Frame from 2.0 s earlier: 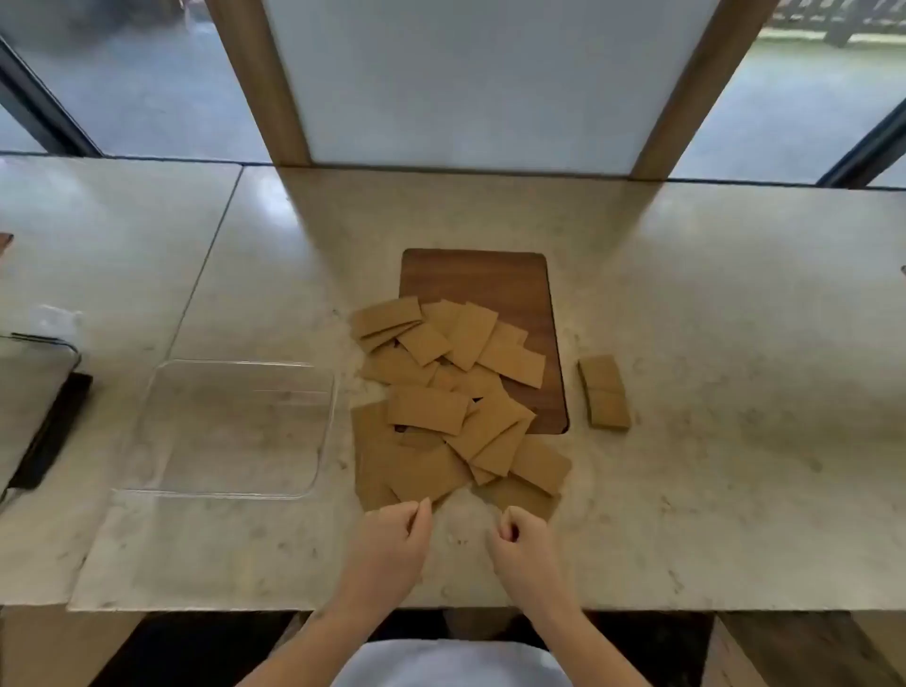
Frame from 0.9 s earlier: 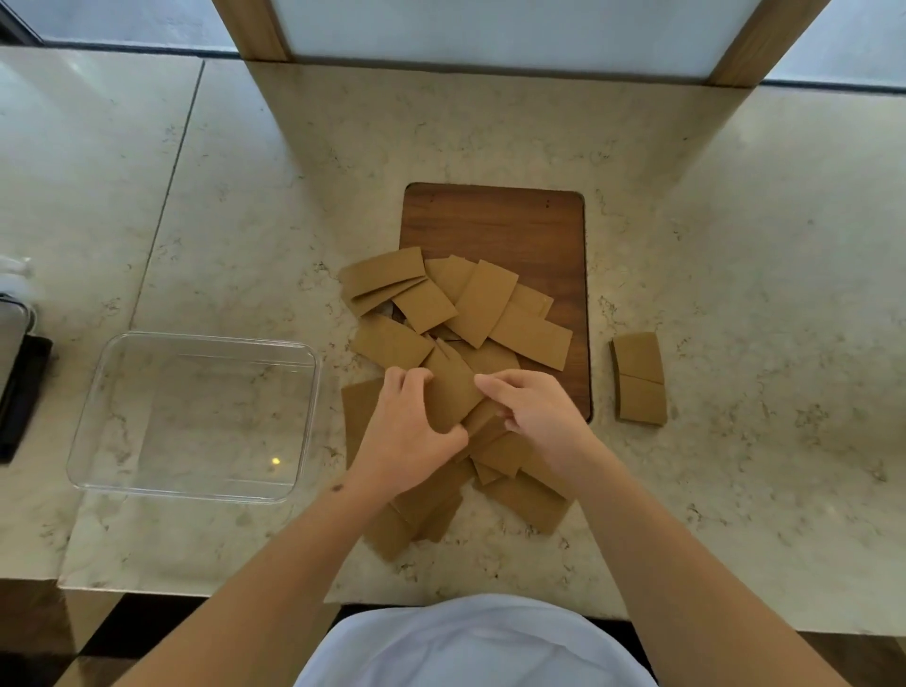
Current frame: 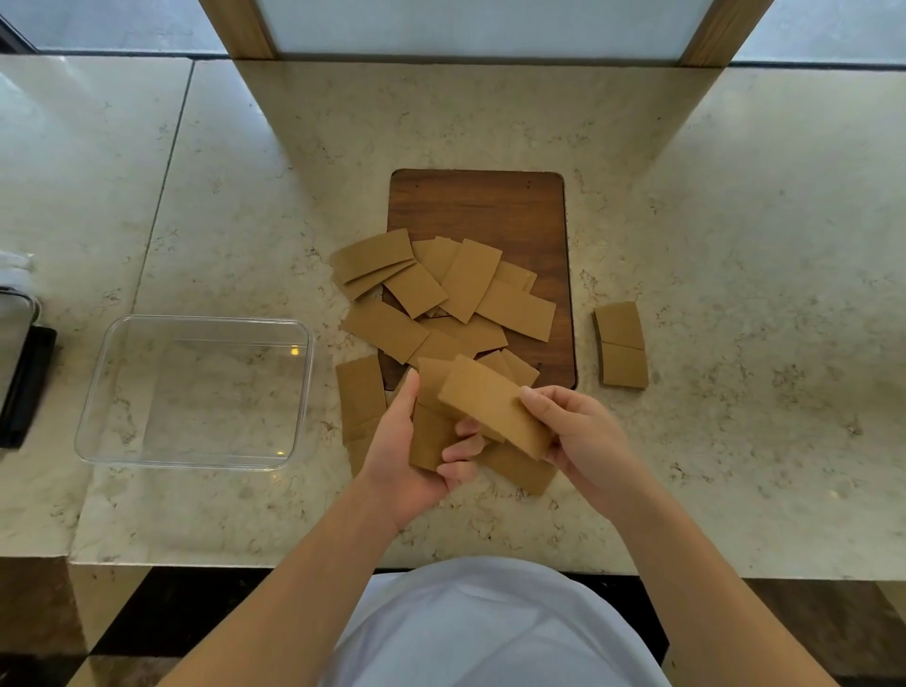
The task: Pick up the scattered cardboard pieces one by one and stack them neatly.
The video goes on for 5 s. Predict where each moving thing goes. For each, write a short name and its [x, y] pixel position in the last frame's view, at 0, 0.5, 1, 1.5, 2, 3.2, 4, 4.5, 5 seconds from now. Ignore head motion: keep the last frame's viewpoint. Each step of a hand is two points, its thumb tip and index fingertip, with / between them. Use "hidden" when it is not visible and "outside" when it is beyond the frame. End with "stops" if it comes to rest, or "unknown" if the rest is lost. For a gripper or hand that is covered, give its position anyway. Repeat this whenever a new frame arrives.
stack of brown cardboard sleeves: [432, 422] [454, 437] [466, 454] [433, 443] [428, 439] [438, 468] [455, 460] [444, 460] [442, 469]
brown cardboard sleeve: [495, 405] [501, 405] [481, 450] hidden hidden hidden hidden hidden hidden
brown cardboard sleeve: hidden hidden hidden [484, 380] [481, 375] [517, 439] hidden hidden hidden
brown cardboard sleeve: [501, 406] [501, 406] [501, 406] [501, 406] [501, 406] [501, 406] [506, 392] [508, 402] [510, 465]
left hand: [426, 371]/[487, 400] [433, 374]/[472, 370] [472, 382]/[512, 379] [402, 376]/[448, 389] [394, 382]/[439, 381] [420, 397]/[458, 412] [425, 390]/[479, 404] [434, 392]/[470, 391] [445, 401]/[469, 403]
right hand: [519, 390]/[513, 408] [500, 424]/[497, 395] [519, 443]/[477, 459] [506, 385]/[525, 372] [474, 385]/[510, 361] [531, 407]/[538, 379] [503, 387]/[536, 353] [494, 404]/[512, 400] [526, 436]/[523, 409]

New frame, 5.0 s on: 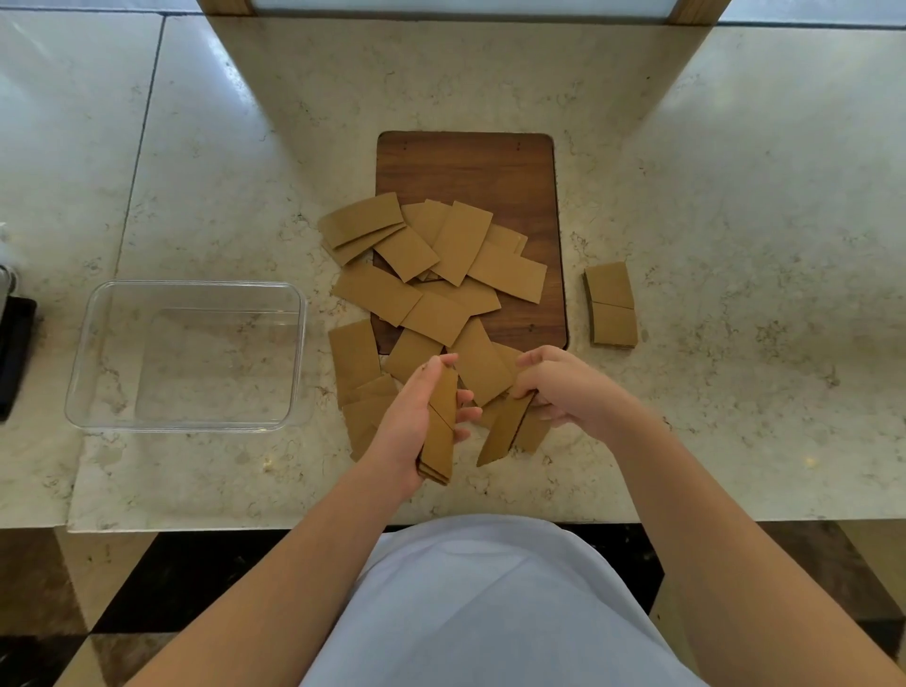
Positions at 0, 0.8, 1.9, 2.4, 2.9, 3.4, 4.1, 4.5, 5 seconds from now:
stack of brown cardboard sleeves: [439, 424] [446, 419] [423, 425] [442, 433] [426, 436] [428, 434] [438, 446] [435, 448] [446, 444]
brown cardboard sleeve: hidden hidden [479, 345] [452, 397] hidden hidden hidden hidden hidden
brown cardboard sleeve: hidden hidden hidden [528, 372] [521, 370] [515, 367] [502, 404] [508, 376] [449, 433]
left hand: [440, 359]/[464, 361] [413, 349]/[467, 358] [396, 362]/[437, 370] [413, 365]/[448, 370] [404, 362]/[442, 381] [417, 378]/[450, 374] [433, 391]/[460, 392] [432, 391]/[459, 397] [428, 389]/[475, 404]
right hand: [520, 392]/[517, 367] [486, 348]/[515, 339] [483, 356]/[493, 376] [448, 420]/[459, 390] [472, 386]/[471, 386] [516, 394]/[547, 352] [506, 408]/[514, 416] [505, 387]/[493, 383] [482, 431]/[458, 413]

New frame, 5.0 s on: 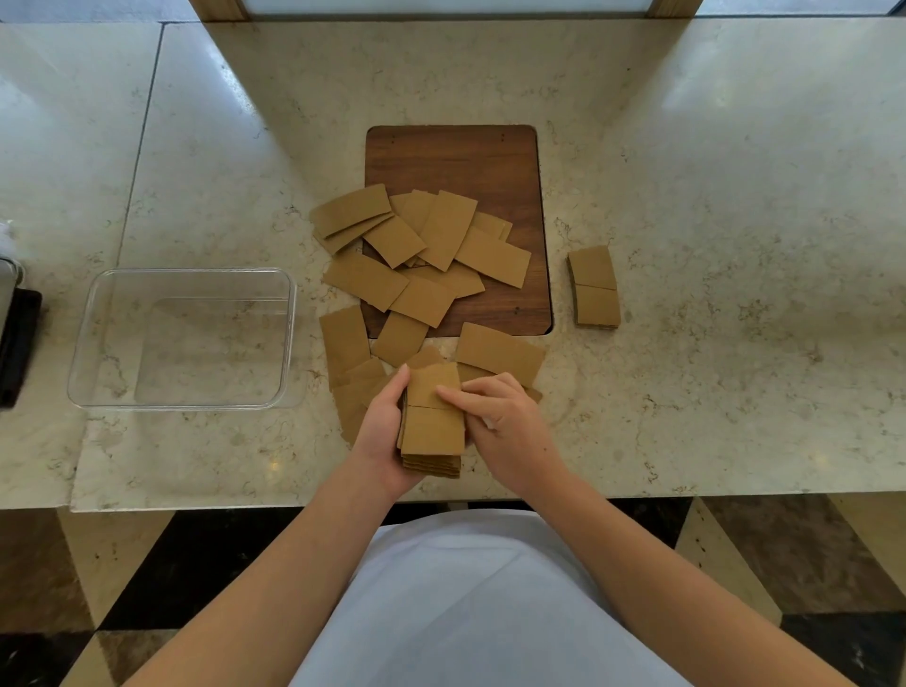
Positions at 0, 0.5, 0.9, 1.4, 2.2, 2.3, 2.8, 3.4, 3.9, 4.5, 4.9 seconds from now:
stack of brown cardboard sleeves: [432, 419] [442, 408] [435, 412] [429, 409] [430, 408] [426, 403] [420, 392] [416, 393] [416, 395] [383, 406] [352, 427]
brown cardboard sleeve: [500, 353] [495, 349] [495, 334] [486, 343] [431, 396] [428, 393] hidden hidden hidden hidden hidden
brown cardboard sleeve: [492, 380] [492, 380] [492, 380] [492, 380] [492, 380] [492, 380] [485, 380] [484, 346] [429, 326] hidden hidden
brown cardboard sleeve: hidden hidden hidden hidden hidden hidden hidden hidden hidden [426, 369] [411, 387]
left hand: [414, 367]/[460, 380] [415, 340]/[453, 352] [418, 347]/[449, 357] [413, 345]/[441, 356] [412, 338]/[447, 352] [408, 334]/[444, 347] [396, 323]/[439, 332] [396, 328]/[430, 340] [390, 324]/[443, 342] [350, 342]/[387, 355] [321, 367]/[352, 371]
right hand: [465, 405]/[442, 387] [497, 367]/[523, 336] [486, 356]/[511, 358] [484, 346]/[485, 355] [478, 403]/[429, 378] [473, 400]/[426, 379] [481, 405]/[501, 395] [486, 367]/[486, 356] [473, 356]/[460, 336] [434, 369]/[451, 344] [400, 395]/[436, 366]

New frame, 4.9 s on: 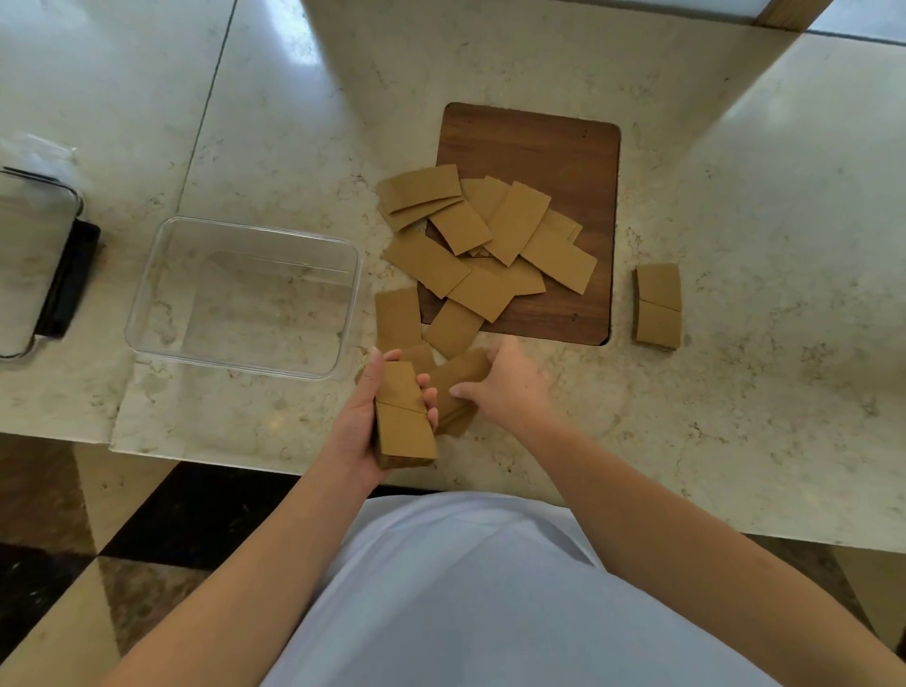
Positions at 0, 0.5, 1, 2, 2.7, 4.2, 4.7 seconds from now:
stack of brown cardboard sleeves: [403, 414] [412, 406] [422, 407] [398, 413] [389, 423] [389, 431] [380, 430]
brown cardboard sleeve: [460, 380] [487, 374] [493, 410] hidden hidden hidden hidden
left hand: [383, 349]/[409, 357] [397, 339]/[421, 349] [417, 344]/[434, 356] [380, 352]/[418, 357] [371, 359]/[406, 365] [388, 372]/[408, 373] [372, 364]/[395, 380]
right hand: [448, 386]/[487, 362] [493, 371]/[487, 373] [510, 382]/[492, 368] [435, 404]/[443, 361] [452, 415]/[446, 395] [459, 392]/[465, 362] [441, 396]/[462, 410]

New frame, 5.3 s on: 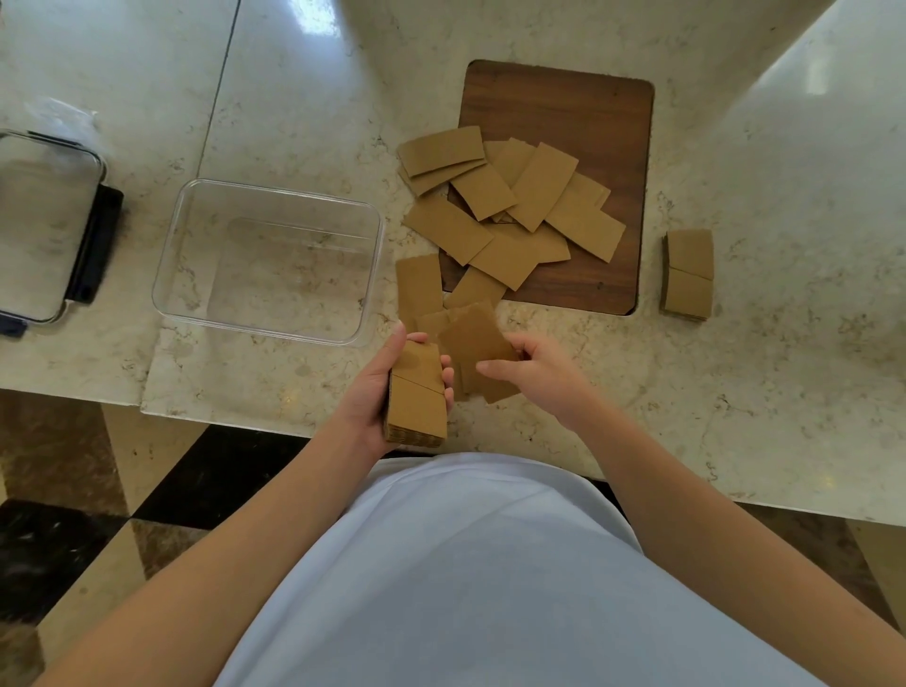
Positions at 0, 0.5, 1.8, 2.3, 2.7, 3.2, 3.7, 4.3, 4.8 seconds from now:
stack of brown cardboard sleeves: [416, 392] [422, 394] [393, 398] [401, 390] [403, 383] [392, 389] [404, 412] [431, 380] [392, 384]
brown cardboard sleeve: [480, 348] [453, 345] hidden hidden hidden hidden hidden hidden hidden
brown cardboard sleeve: hidden hidden [496, 350] [478, 321] [408, 353] hidden hidden hidden hidden
brown cardboard sleeve: hidden hidden [387, 346] [387, 346] [387, 346] [421, 344] [423, 334] [409, 337] hidden
left hand: [412, 325]/[434, 343] [397, 317]/[456, 337] [378, 324]/[419, 342] [383, 310]/[427, 335] [365, 304]/[431, 316] [384, 320]/[409, 333] [417, 397]/[449, 374] [418, 309]/[469, 330] [385, 327]/[422, 319]
right hand: [478, 364]/[468, 355] [471, 345]/[448, 322] [486, 343]/[483, 352] [470, 324]/[468, 319] [440, 382]/[415, 337] [444, 352]/[477, 340] [448, 341]/[460, 370] [475, 356]/[453, 324] [456, 314]/[469, 301]

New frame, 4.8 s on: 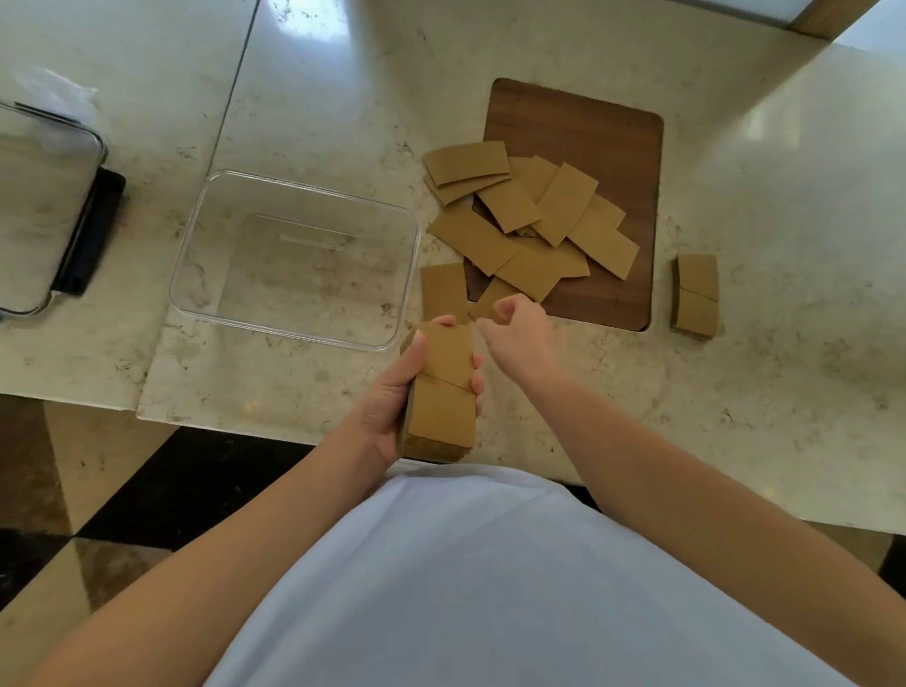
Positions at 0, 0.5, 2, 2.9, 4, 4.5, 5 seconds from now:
stack of brown cardboard sleeves: [440, 392] [414, 401] [507, 366] [528, 372] [512, 384] [469, 371] [496, 386]
brown cardboard sleeve: [528, 273] [528, 273] [527, 269] [586, 309] hidden hidden hidden
brown cardboard sleeve: [491, 297] [491, 297] [491, 297] [491, 297] [491, 297] [502, 291] [554, 327]
left hand: [442, 334]/[467, 327] [416, 339]/[442, 343] [520, 314]/[517, 306] [547, 320]/[544, 316] [522, 334]/[511, 327] [487, 325]/[472, 318] [510, 337]/[518, 347]
right hand: [485, 323]/[495, 311] [436, 305]/[466, 295] [534, 282]/[549, 261] [581, 316]/[583, 302] [538, 312]/[545, 308] [500, 291]/[538, 296] [567, 316]/[563, 314]

